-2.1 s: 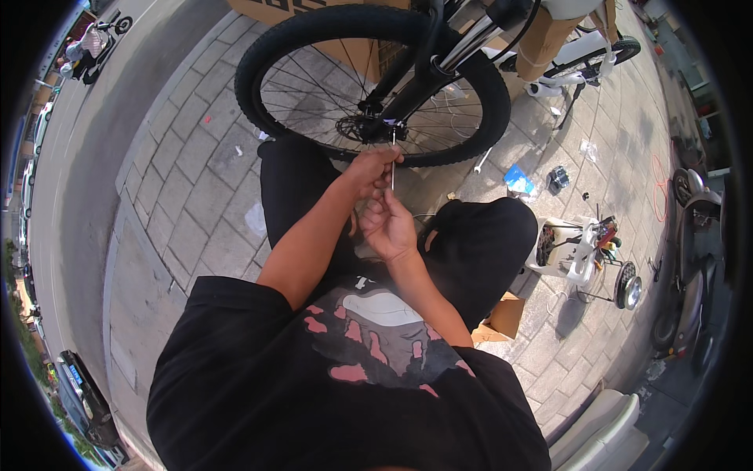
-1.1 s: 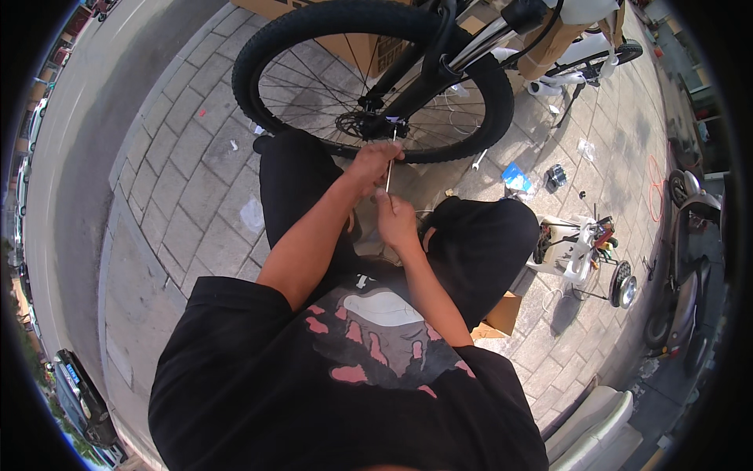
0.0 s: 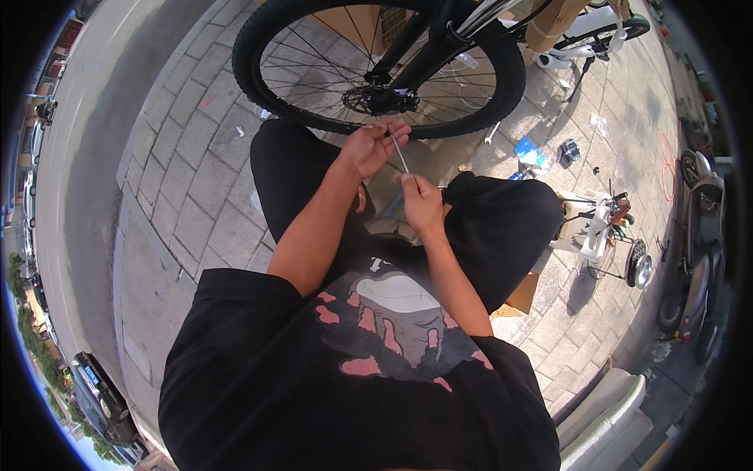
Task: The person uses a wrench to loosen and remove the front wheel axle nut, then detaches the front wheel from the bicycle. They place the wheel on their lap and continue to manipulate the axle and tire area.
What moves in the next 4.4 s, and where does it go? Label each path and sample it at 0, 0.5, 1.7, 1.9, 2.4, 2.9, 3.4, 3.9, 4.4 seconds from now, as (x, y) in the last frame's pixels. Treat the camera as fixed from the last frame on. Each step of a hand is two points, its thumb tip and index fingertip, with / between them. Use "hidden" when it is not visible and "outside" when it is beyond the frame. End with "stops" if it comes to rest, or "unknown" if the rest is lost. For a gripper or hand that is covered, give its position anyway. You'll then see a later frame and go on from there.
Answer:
long silver hex wrench: (399, 153) (398, 152) (394, 138) (394, 137) (392, 139) (388, 151) stops
left hand: (383, 124)/(393, 119) (389, 123)/(400, 120) (387, 118)/(391, 116) (387, 118)/(392, 117) (389, 122)/(397, 123) (393, 134)/(397, 140) (395, 133)/(400, 140) (403, 133)/(398, 139) (396, 143)/(396, 148)
right hand: (408, 175)/(404, 181) (405, 173)/(399, 179) (394, 151)/(385, 159) (394, 146)/(386, 153) (392, 147)/(382, 154) (411, 128)/(418, 119) (412, 125)/(418, 101) (396, 175)/(391, 192) (385, 179)/(375, 187)

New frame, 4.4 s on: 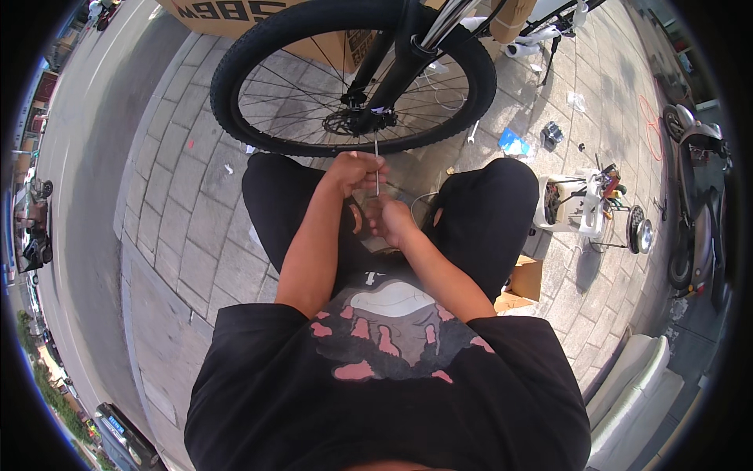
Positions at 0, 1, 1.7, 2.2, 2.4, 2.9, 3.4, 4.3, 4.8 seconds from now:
right hand: (377, 196)/(369, 205) (381, 198)/(377, 205) (387, 185)/(379, 195) (387, 195)/(389, 201) (388, 192)/(379, 196) (380, 202)/(380, 204) (379, 190)/(373, 196) (382, 186)/(374, 193) (388, 124)/(398, 105)

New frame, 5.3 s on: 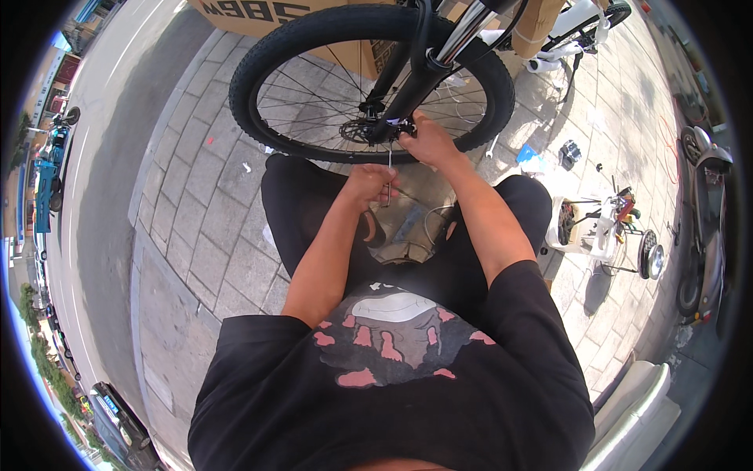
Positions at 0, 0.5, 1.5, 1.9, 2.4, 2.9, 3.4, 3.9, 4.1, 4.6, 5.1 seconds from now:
right hand: (405, 136)/(410, 117) (406, 137)/(411, 117) (405, 138)/(410, 118) (405, 137)/(412, 118) (398, 209)/(411, 211) (394, 203)/(397, 212) (403, 197)/(391, 207) (393, 200)/(399, 207) (398, 195)/(388, 206) (403, 198)/(401, 215) (397, 199)/(387, 210)

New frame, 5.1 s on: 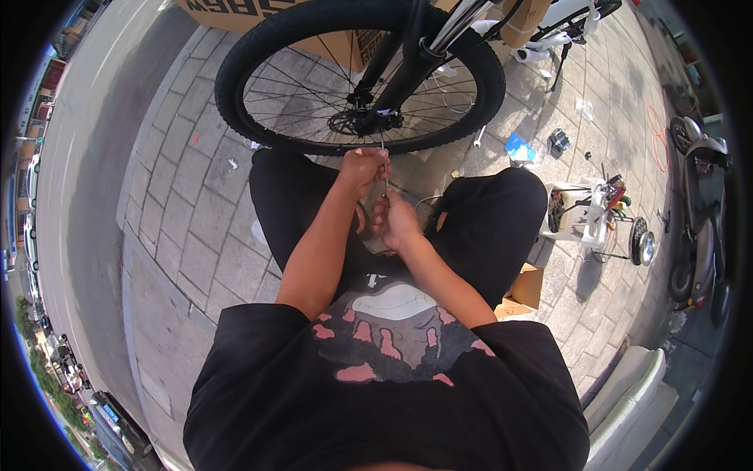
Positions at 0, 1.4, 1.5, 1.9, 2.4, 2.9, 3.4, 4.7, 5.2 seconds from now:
right hand: (386, 191)/(377, 201) (399, 187)/(385, 201) (398, 189)/(393, 206) (387, 191)/(382, 204) (391, 194)/(395, 197) (388, 193)/(395, 203) (384, 194)/(385, 198) (383, 195)/(384, 205) (385, 194)/(378, 200)

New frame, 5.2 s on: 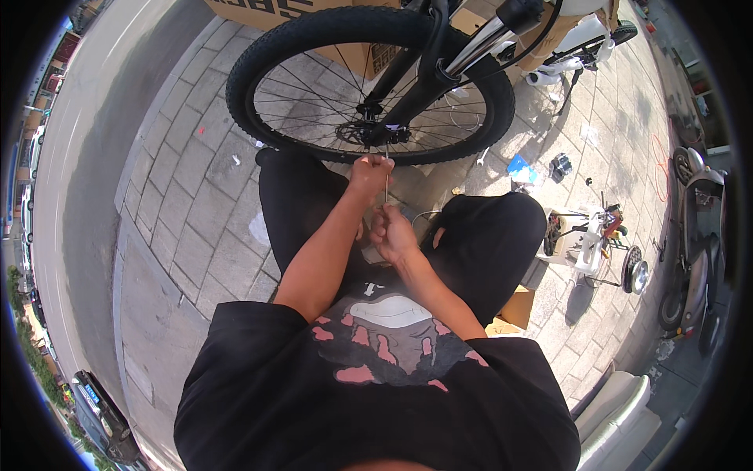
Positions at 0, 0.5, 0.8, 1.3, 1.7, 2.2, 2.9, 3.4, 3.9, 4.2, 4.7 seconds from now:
long silver hex wrench: (387, 178) (394, 175) (398, 178) (395, 176) (407, 188) (436, 145) (423, 142) (430, 146) (429, 163) (413, 156) hidden
left hand: (393, 162)/(388, 165) (399, 159)/(396, 161) (400, 155)/(398, 159) (401, 153)/(399, 160) (417, 174)/(415, 180) (404, 155)/(410, 161) (398, 146)/(409, 150) (400, 145)/(408, 152) (408, 155)/(402, 158) (410, 164)/(402, 165) (402, 175)/(398, 162)
right hand: (385, 206)/(378, 211) (390, 202)/(383, 212) (393, 202)/(397, 207) (397, 196)/(390, 203) (425, 168)/(417, 174) (465, 134)/(453, 144) (448, 132)/(438, 140) (467, 138)/(457, 142) (446, 167)/(439, 173) (422, 166)/(415, 172) (409, 173)/(399, 179)

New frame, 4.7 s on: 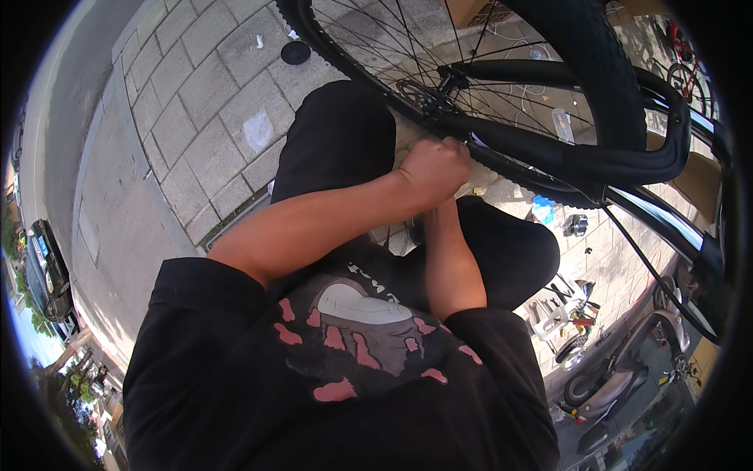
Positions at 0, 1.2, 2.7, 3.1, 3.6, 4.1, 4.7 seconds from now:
long silver hex wrench: hidden (474, 155) (477, 148) (485, 153) (472, 156) (464, 150) (457, 151)
left hand: (447, 167)/(451, 151) (446, 125)/(452, 140) (445, 122)/(451, 135) (471, 139)/(453, 148) (471, 148)/(448, 149) (465, 152)/(450, 143) (457, 151)/(445, 155)
right hand: (446, 149)/(432, 147) (508, 173)/(497, 168) (507, 153)/(498, 159) (516, 156)/(520, 146) (484, 164)/(490, 161) (464, 150)/(469, 162) (454, 140)/(445, 144)

